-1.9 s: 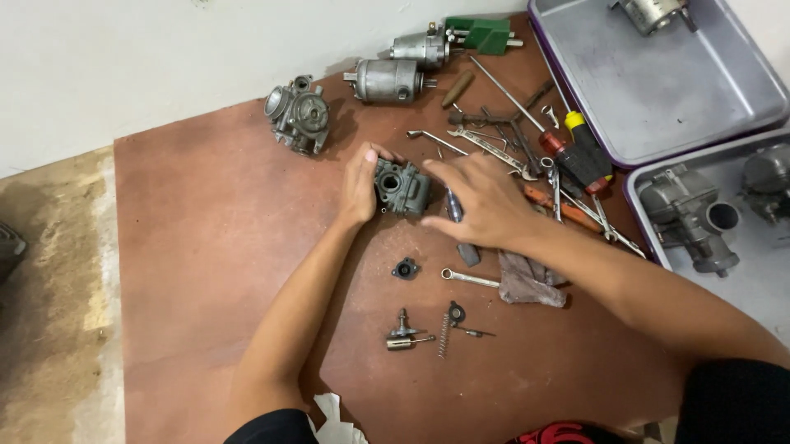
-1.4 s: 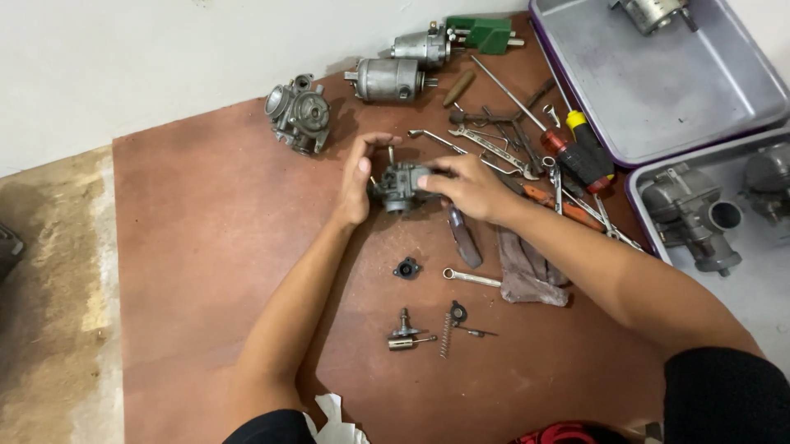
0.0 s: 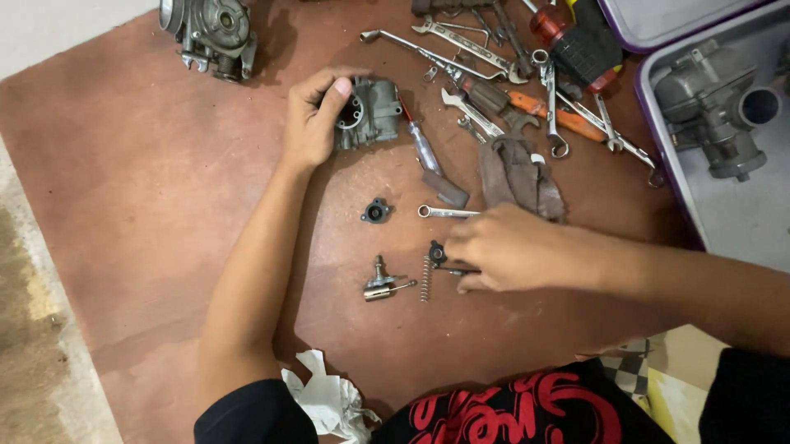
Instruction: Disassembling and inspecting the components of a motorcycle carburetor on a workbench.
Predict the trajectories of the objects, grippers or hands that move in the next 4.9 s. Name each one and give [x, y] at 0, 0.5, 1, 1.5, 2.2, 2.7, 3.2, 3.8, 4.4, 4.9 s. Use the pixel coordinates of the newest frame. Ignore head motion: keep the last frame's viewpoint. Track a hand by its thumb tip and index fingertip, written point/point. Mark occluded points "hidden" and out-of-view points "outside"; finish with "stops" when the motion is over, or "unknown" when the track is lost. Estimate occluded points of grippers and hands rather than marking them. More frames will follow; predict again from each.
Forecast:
small metal screw: [456, 271] [427, 191] [391, 87] [390, 102] hidden hidden hidden [395, 100] [412, 61] [397, 101]
left hand: [348, 84]/[368, 76] [326, 70]/[362, 65] [313, 69]/[358, 67] [318, 70]/[362, 67] [325, 74]/[362, 70] [326, 73]/[362, 68] [328, 73]/[362, 69] stops
right hand: [466, 285]/[464, 256] [453, 209]/[449, 205] [412, 84]/[387, 85] [401, 107]/[390, 101] [394, 117]/[396, 108] [399, 118]/[393, 108] [398, 124]/[385, 88] [404, 97]/[391, 93] [423, 63]/[417, 36] [411, 99]/[401, 103]

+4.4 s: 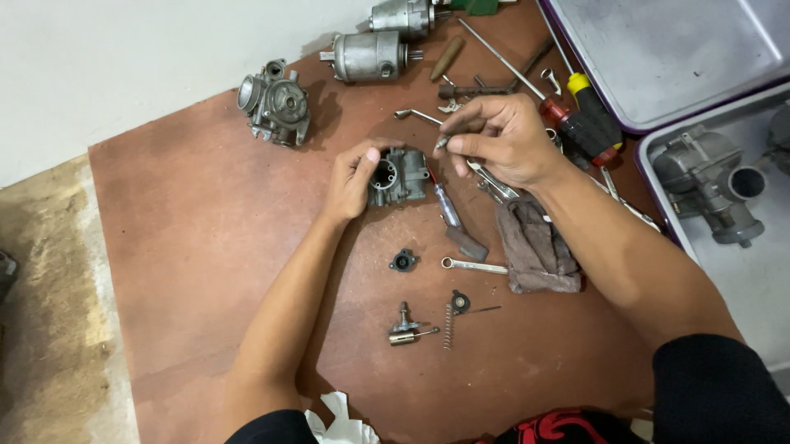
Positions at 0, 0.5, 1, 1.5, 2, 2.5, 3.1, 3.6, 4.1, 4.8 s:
small metal screw: [441, 143] [427, 173] hidden hidden hidden hidden hidden hidden hidden hidden
brown-handled screwdriver: [494, 158] [494, 158] [494, 158] [494, 158] [494, 158] [494, 158] [494, 158] [494, 158] [494, 158] [481, 107]
right hand: [450, 145]/[445, 124] [438, 172]/[430, 175] [437, 169]/[428, 176] [430, 171]/[434, 171] [424, 175]/[434, 169] [428, 178]/[431, 174] [429, 181]/[422, 170] [421, 189]/[430, 171] [502, 119]/[500, 114] [489, 122]/[477, 80]

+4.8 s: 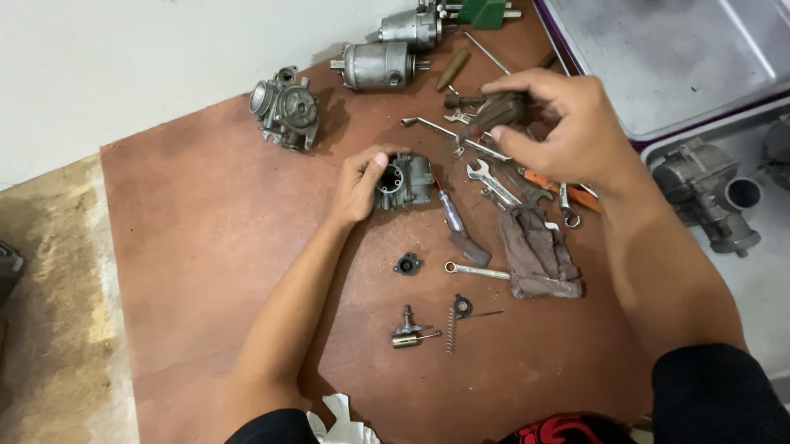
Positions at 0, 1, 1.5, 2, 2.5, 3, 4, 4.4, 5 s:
brown-handled screwdriver: [491, 118] [460, 155] [435, 180] [443, 178] [443, 176] [440, 179] stops
right hand: [499, 133]/[488, 93] [460, 171]/[434, 121] [430, 187]/[401, 161] [429, 190]/[412, 159] [439, 183]/[407, 146] [443, 183]/[405, 163] [430, 186]/[407, 164] [423, 196]/[411, 168] [449, 184]/[406, 168]

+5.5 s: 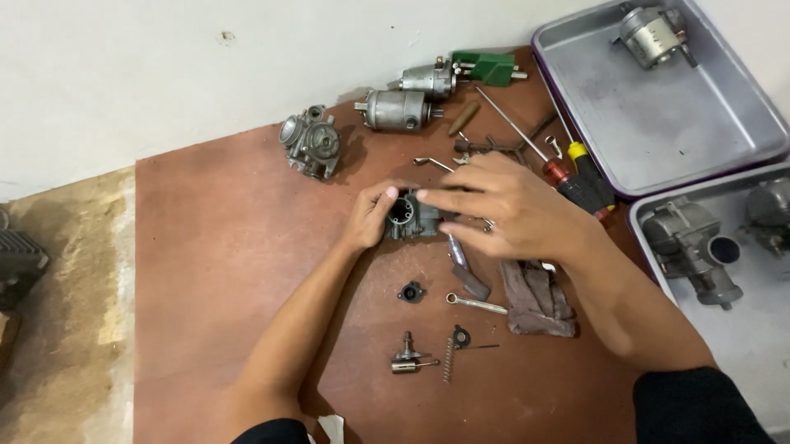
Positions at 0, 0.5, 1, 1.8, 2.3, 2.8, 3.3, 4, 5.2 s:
grey carburetor body: [412, 215] [410, 216] [409, 215] [415, 212] [418, 209] [417, 209] [417, 207] [418, 209] [441, 203]
brown-handled screwdriver: [449, 216] [449, 221] [454, 218] [460, 214] [463, 212] [460, 212] [466, 216] [476, 201] [509, 202]
left hand: [396, 190]/[415, 189] [389, 190]/[417, 190] [389, 184]/[414, 191] [390, 185]/[415, 187] [393, 184]/[416, 185] [393, 185]/[417, 186] [392, 183]/[415, 184] [419, 211]/[415, 182] [460, 214]/[439, 181]
right hand: [449, 225]/[424, 196] [448, 227]/[423, 208] [450, 222]/[426, 207] [453, 220]/[429, 205] [450, 221]/[432, 195] [444, 220]/[432, 196] [447, 225]/[437, 203] [466, 212]/[452, 190] [515, 209]/[509, 204]

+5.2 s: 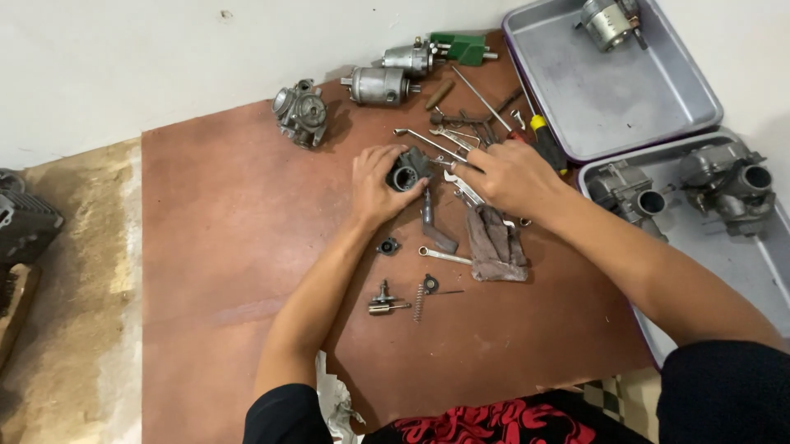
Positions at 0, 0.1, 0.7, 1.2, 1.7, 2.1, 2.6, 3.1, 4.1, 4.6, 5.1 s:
grey carburetor body: [407, 170] [413, 170] [407, 165] [410, 170] [409, 168] [411, 170] [403, 162] [404, 162] [396, 161] stops
left hand: [424, 180]/[406, 150] [428, 178]/[411, 148] [423, 172]/[402, 146] [424, 175]/[405, 149] [422, 174]/[404, 148] [424, 176]/[409, 149] [419, 176]/[399, 141] [417, 177]/[402, 138] [324, 138]/[377, 121] [339, 138]/[379, 123] [364, 148]/[387, 129]
right hand: [466, 170]/[463, 167] [468, 170]/[466, 169] [458, 174]/[458, 170] [457, 174]/[463, 173] [461, 170]/[455, 166] [463, 173]/[459, 166] [463, 182]/[460, 172] [448, 180]/[453, 166] [413, 177]/[399, 144] [416, 171]/[405, 139] [405, 165]/[409, 146]

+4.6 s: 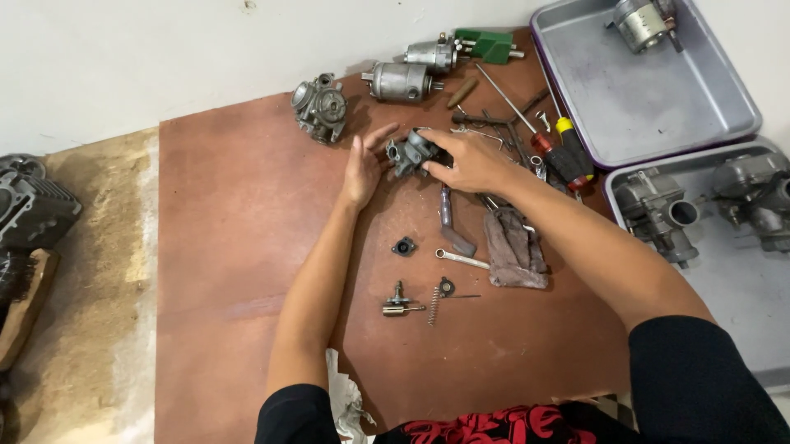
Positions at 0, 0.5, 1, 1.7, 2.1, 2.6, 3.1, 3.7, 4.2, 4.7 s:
grey-brown rag: [516, 249] [516, 249] [516, 249] [516, 249] [515, 248] [488, 191] [450, 180] [448, 177] [455, 175] [457, 169]
left hand: [353, 135]/[394, 120] [377, 146]/[402, 127] [374, 137]/[403, 129] [419, 175]/[400, 123] [417, 173]/[397, 123] [418, 175]/[400, 124] [419, 174]/[400, 124] [421, 174]/[401, 125] [421, 176]/[402, 126] [421, 179]/[407, 132]
right hand: [430, 171]/[420, 137] [419, 164]/[424, 145] [419, 156]/[427, 142] [437, 142]/[441, 141] [497, 233]/[511, 220] [474, 155]/[471, 143] [414, 134]/[411, 136] [415, 145]/[415, 145] [424, 137]/[424, 138] [445, 125]/[436, 128]

